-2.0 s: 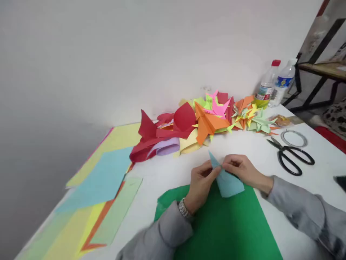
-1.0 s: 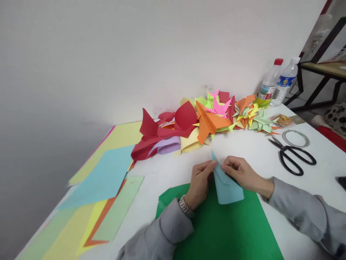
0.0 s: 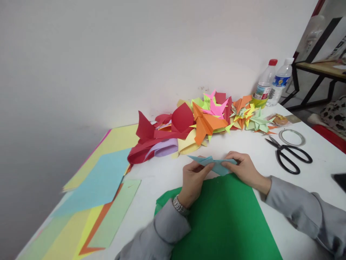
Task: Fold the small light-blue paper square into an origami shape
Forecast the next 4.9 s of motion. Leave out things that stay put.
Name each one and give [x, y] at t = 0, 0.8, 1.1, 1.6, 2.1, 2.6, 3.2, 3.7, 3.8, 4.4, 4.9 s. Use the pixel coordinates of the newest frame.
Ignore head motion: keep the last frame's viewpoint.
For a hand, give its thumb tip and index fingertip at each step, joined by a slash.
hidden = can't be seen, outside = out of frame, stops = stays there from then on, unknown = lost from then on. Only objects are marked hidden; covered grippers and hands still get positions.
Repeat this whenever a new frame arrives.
folded light-blue paper: [216, 165] [215, 168] [215, 167] [214, 168] [218, 174] [220, 177] [224, 184] [226, 179] [227, 178] [227, 170] [227, 170]
left hand: [214, 164]/[213, 164] [217, 168]/[215, 170] [215, 167]/[215, 170] [215, 168]/[213, 170] [219, 169]/[214, 176] [218, 168]/[217, 168] [226, 174]/[222, 166] [225, 169]/[216, 183] [225, 170]/[215, 184] [227, 173]/[222, 179] [228, 174]/[220, 181]
right hand: [221, 163]/[223, 165] [220, 167]/[221, 169] [220, 168]/[220, 169] [220, 167]/[221, 169] [218, 169]/[220, 171] [218, 171]/[226, 177] [219, 166]/[228, 173] [222, 161]/[229, 168] [223, 160]/[230, 167] [225, 154]/[230, 162] [224, 154]/[229, 162]

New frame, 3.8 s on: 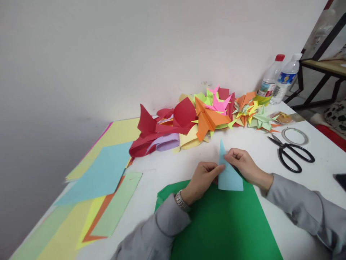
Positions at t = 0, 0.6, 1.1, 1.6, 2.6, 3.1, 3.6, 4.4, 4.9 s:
folded light-blue paper: [228, 174] [229, 167] [229, 166] [229, 164] [228, 172] [229, 170] [230, 165] [226, 172] [228, 179]
left hand: [227, 166]/[217, 179] [229, 169]/[223, 175] [230, 170]/[221, 177] [229, 169]/[219, 176] [224, 163]/[217, 174] [224, 164]/[218, 175] [223, 165]/[218, 177] [220, 163]/[217, 169] [224, 165]/[220, 173]
right hand: [225, 156]/[231, 163] [227, 150]/[232, 158] [227, 151]/[231, 158] [228, 151]/[232, 157] [224, 156]/[229, 163] [227, 153]/[231, 160] [230, 149]/[233, 157] [225, 158]/[231, 164] [222, 162]/[227, 169]

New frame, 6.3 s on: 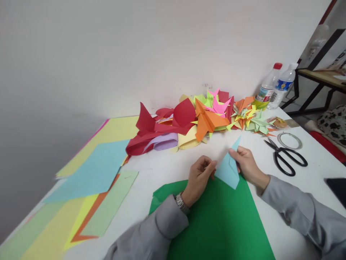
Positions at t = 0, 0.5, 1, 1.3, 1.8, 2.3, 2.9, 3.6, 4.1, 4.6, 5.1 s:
folded light-blue paper: [229, 167] [226, 186] [223, 188] [224, 188] [223, 181] [223, 180] [224, 188] [224, 195] [222, 185] [226, 181] [224, 163]
left hand: [216, 161]/[212, 169] [228, 176]/[210, 183] [224, 174]/[207, 180] [224, 174]/[215, 183] [222, 168]/[215, 180] [222, 169]/[210, 180] [225, 174]/[210, 180] [230, 186]/[222, 191] [225, 175]/[222, 183] [218, 170]/[222, 164] [224, 172]/[225, 177]
right hand: [229, 150]/[232, 160] [220, 166]/[228, 176] [218, 167]/[232, 176] [225, 159]/[230, 177] [221, 167]/[226, 170] [223, 164]/[228, 170] [221, 164]/[230, 174] [222, 160]/[231, 169] [222, 161]/[229, 173] [221, 159]/[229, 172] [219, 171]/[226, 172]

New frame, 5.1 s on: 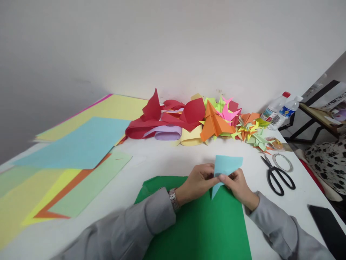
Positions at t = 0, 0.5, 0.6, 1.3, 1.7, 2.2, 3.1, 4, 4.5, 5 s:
folded light-blue paper: [224, 169] [224, 174] [223, 175] [218, 175] [215, 177] [213, 177] [214, 175] [215, 177] [214, 179] [214, 181]
left hand: [224, 178]/[223, 182] [229, 184]/[228, 187] [228, 184]/[230, 187] [224, 175]/[222, 182] [222, 176]/[220, 181] [222, 177]/[213, 183] [221, 171]/[216, 180] [217, 166]/[210, 177] [215, 164]/[208, 170] [214, 162]/[208, 168]
right hand: [219, 176]/[223, 178] [218, 172]/[228, 185] [219, 170]/[228, 184] [222, 167]/[230, 185] [226, 163]/[230, 186] [226, 162]/[230, 180] [222, 166]/[227, 182] [219, 169]/[231, 187] stops

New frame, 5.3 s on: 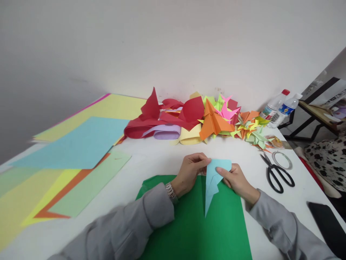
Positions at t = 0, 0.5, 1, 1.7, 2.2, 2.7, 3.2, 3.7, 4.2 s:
folded light-blue paper: [214, 178] [214, 178] [214, 177] [214, 178] [213, 178] [215, 174] [216, 170] [220, 164] [223, 158]
left hand: [213, 160]/[207, 167] [212, 160]/[204, 166] [214, 161]/[208, 165] [214, 162]/[207, 168] [213, 158]/[205, 168] [215, 162]/[206, 169] [217, 163]/[209, 168] [220, 168]/[212, 167] [220, 167]/[213, 167]
right hand: [217, 169]/[229, 184] [217, 168]/[229, 184] [218, 167]/[229, 183] [218, 168]/[225, 180] [217, 169]/[228, 183] [220, 165]/[230, 183] [222, 163]/[230, 182] [228, 157]/[232, 178] [218, 167]/[221, 181]

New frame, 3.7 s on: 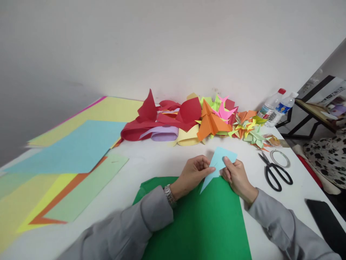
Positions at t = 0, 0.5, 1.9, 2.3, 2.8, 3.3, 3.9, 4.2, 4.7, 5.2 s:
folded light-blue paper: [218, 164] [221, 159] [232, 169] [232, 170] [232, 166] [233, 167] [232, 164] [229, 166] [228, 165] [230, 163]
left hand: [217, 168]/[210, 167] [217, 167]/[211, 168] [222, 183]/[217, 183] [224, 186]/[218, 178] [214, 176]/[220, 168] [218, 180]/[217, 189] [222, 175]/[217, 187] [220, 172]/[215, 182] [218, 169]/[214, 183] [219, 172]/[214, 186]
right hand: [225, 157]/[231, 177] [216, 167]/[220, 181] [217, 174]/[216, 179] [218, 172]/[214, 177] [216, 179]/[223, 181] [218, 177]/[221, 184] [219, 169]/[222, 186] [219, 169]/[229, 185] [220, 166]/[231, 184] [222, 162]/[230, 181]

